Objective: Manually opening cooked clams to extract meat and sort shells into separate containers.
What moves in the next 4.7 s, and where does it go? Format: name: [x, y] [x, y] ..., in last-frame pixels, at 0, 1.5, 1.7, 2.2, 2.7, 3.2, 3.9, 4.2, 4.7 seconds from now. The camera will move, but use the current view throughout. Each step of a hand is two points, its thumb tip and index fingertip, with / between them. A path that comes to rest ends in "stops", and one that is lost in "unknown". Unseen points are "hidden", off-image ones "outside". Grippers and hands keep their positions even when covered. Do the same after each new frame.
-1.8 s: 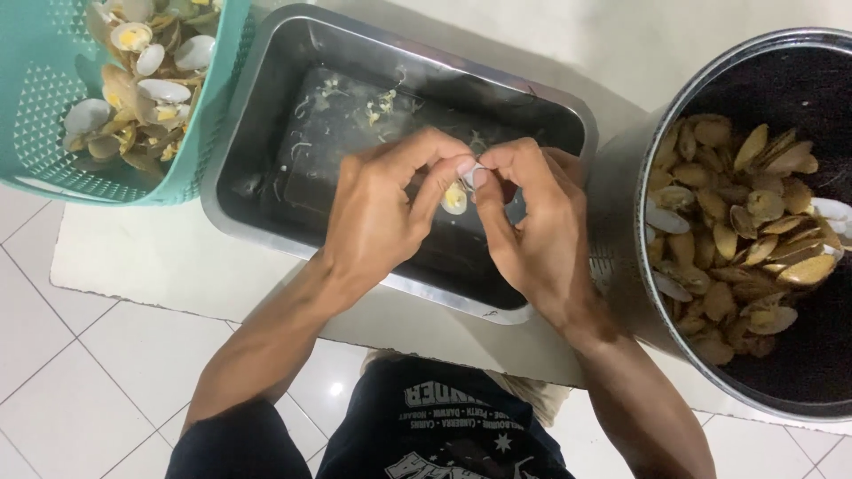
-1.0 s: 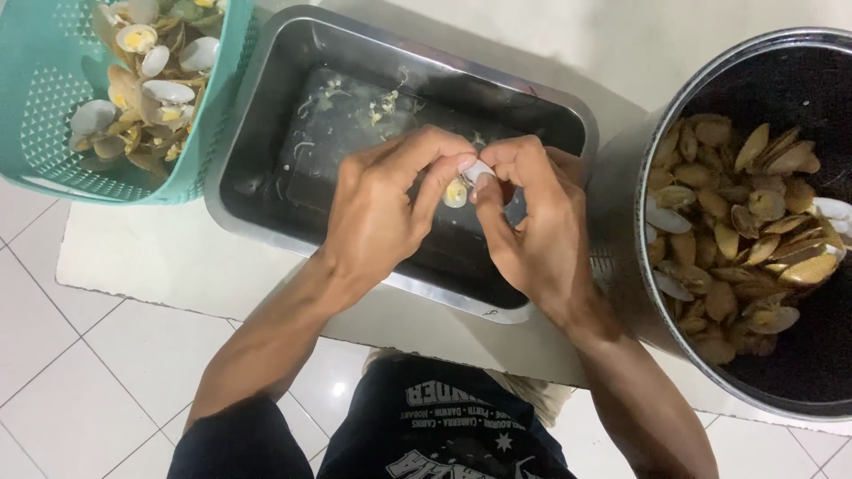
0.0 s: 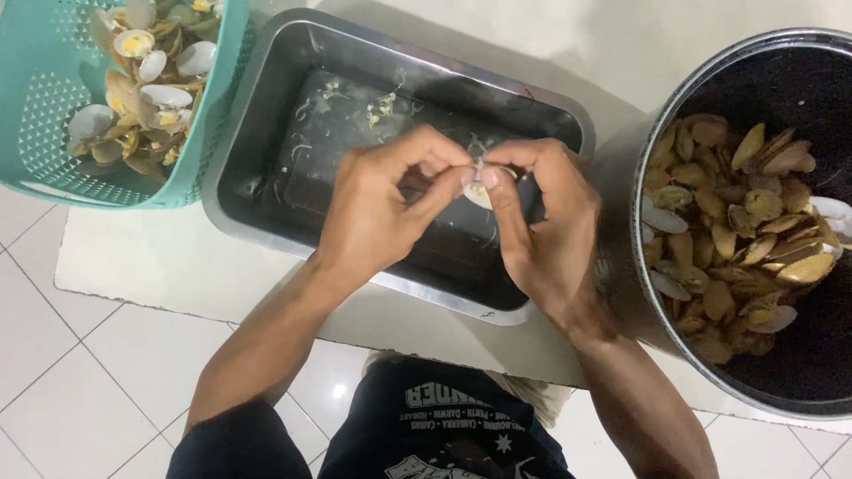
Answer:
opened clam with yellow meat: [483, 186] [480, 160] [483, 163] [484, 164] [481, 167] [477, 182] [479, 173] [476, 163] [482, 166]
left hand: [470, 173]/[467, 169] [476, 175]/[472, 164] [480, 178]/[473, 171] [480, 176]/[475, 169] [477, 176]/[473, 173] [471, 191]/[474, 188] [479, 181]/[475, 176] [470, 167]/[467, 166] [477, 174]/[473, 172]
right hand: [495, 171]/[497, 158] [497, 178]/[495, 167] [501, 179]/[498, 170] [490, 178]/[498, 173] [504, 170]/[500, 169] [501, 168]/[506, 182] [506, 169]/[498, 165] [494, 184]/[493, 169] [495, 180]/[493, 170]

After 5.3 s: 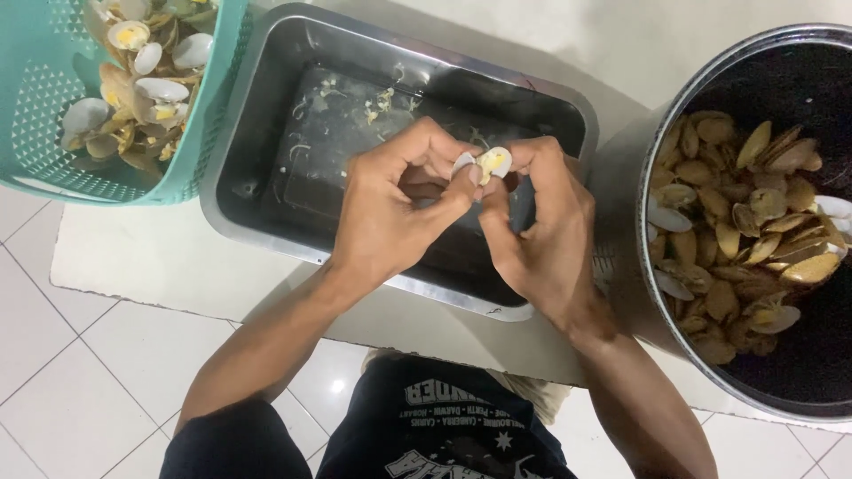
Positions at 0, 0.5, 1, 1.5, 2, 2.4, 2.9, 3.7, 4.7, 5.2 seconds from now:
left hand: [478, 172]/[475, 172] [477, 170]/[474, 170] [480, 169]/[477, 169] [477, 170]/[474, 170] [489, 172]/[482, 159] [476, 165]/[468, 172] [478, 179]/[471, 189] [477, 160]/[473, 147] [481, 169]/[474, 158] [478, 167]/[462, 157]
right hand: [495, 185]/[499, 171] [491, 188]/[495, 172] [495, 183]/[492, 171] [491, 187]/[493, 174] [512, 172]/[510, 176] [506, 174]/[504, 188] [504, 170]/[501, 183] stops

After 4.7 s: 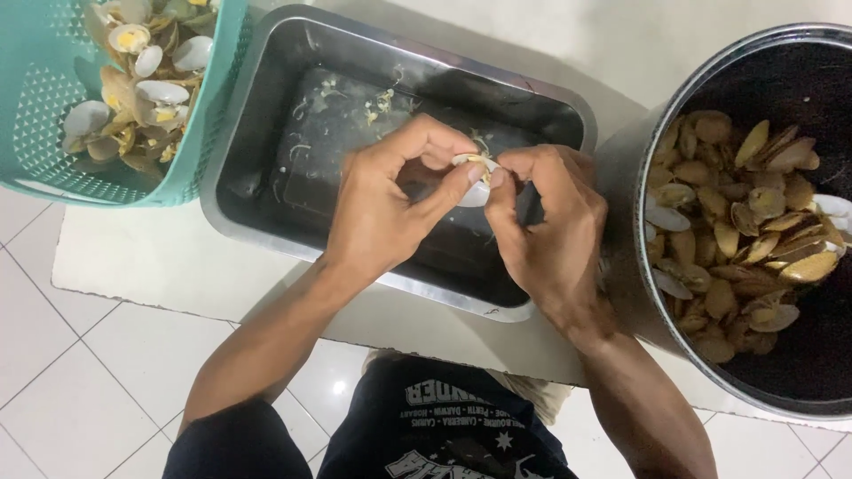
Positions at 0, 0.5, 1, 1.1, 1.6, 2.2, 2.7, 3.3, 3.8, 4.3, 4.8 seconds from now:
opened clam with yellow meat: [475, 173] [482, 163] [486, 164] [490, 167] [489, 167] [491, 164] [489, 167] [492, 168] [494, 172] [492, 180] [487, 174]
left hand: [481, 168]/[474, 158] [478, 166]/[461, 157] [482, 175]/[466, 169] [485, 180]/[471, 171] [485, 178]/[472, 172] [486, 174]/[472, 167] [485, 176]/[472, 166] [489, 181]/[475, 169] [489, 185]/[479, 176] [488, 186]/[479, 178] [486, 179]/[473, 172]
right hand: [503, 175]/[501, 175] [501, 173]/[501, 176] [498, 178]/[502, 171] [511, 174]/[509, 176] [510, 175]/[510, 175] [513, 173]/[511, 171] [509, 175]/[510, 181] [509, 178]/[515, 183] [519, 169]/[516, 187] [523, 171]/[514, 188] [509, 172]/[511, 176]

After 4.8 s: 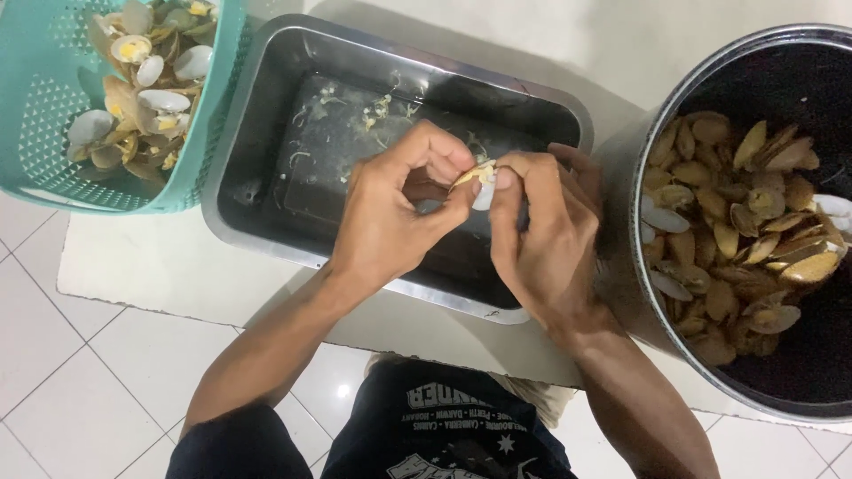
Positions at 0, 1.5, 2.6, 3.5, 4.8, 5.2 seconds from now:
left hand: [481, 184]/[469, 176] [476, 177]/[464, 167] [486, 191]/[477, 184] [476, 179]/[466, 168] [472, 169]/[472, 169] [474, 176]/[473, 173]
right hand: [504, 176]/[506, 180] [502, 181]/[508, 184] [516, 178]/[512, 177] [486, 189]/[500, 180] [503, 192]/[496, 191] [504, 185]/[502, 189]

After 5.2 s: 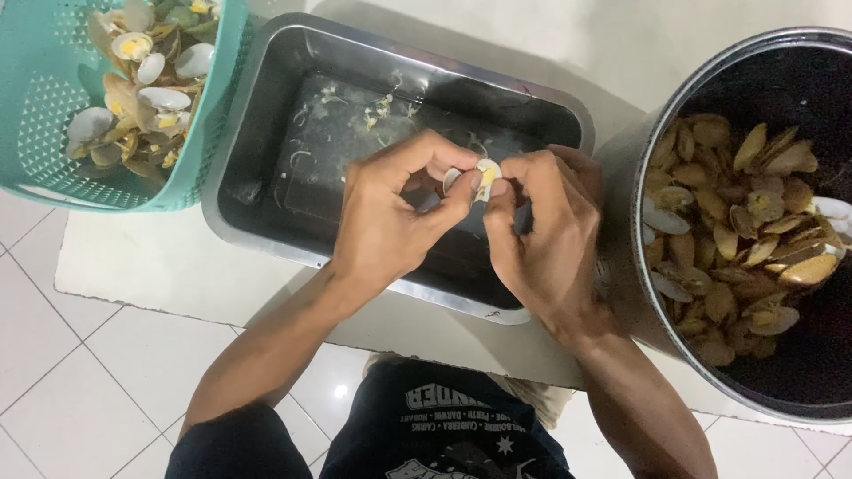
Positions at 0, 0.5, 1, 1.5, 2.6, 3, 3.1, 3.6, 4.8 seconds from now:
opened clam with yellow meat: [481, 178] [473, 193] [480, 192] stops
left hand: [475, 175]/[474, 172] [478, 190]/[482, 195] stops

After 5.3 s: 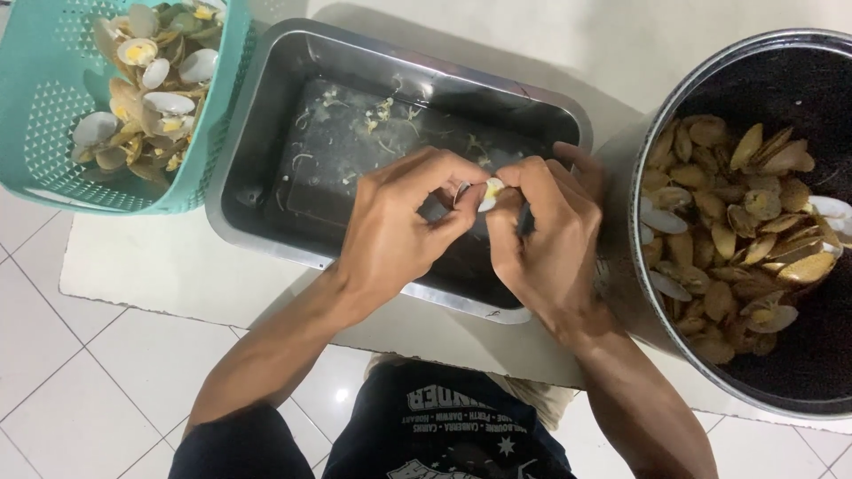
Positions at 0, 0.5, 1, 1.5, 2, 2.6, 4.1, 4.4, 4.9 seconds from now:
opened clam with yellow meat: [485, 194] [484, 196] [481, 198] [468, 170] [475, 188] [476, 189] stops
left hand: [476, 187]/[478, 198] [481, 191]/[482, 198] [477, 193]/[481, 197] [465, 162]/[467, 158] [483, 181]/[482, 174] [482, 181]/[484, 170] [479, 187]/[477, 182] [476, 189]/[477, 184] [485, 195]/[487, 193]
right hand: [518, 195]/[504, 195] [513, 191]/[505, 201] [514, 191]/[504, 203] [497, 192]/[494, 197] [506, 193]/[498, 197] [515, 196]/[503, 195] [500, 187]/[501, 196] [496, 182]/[500, 195] [504, 191]/[502, 198]

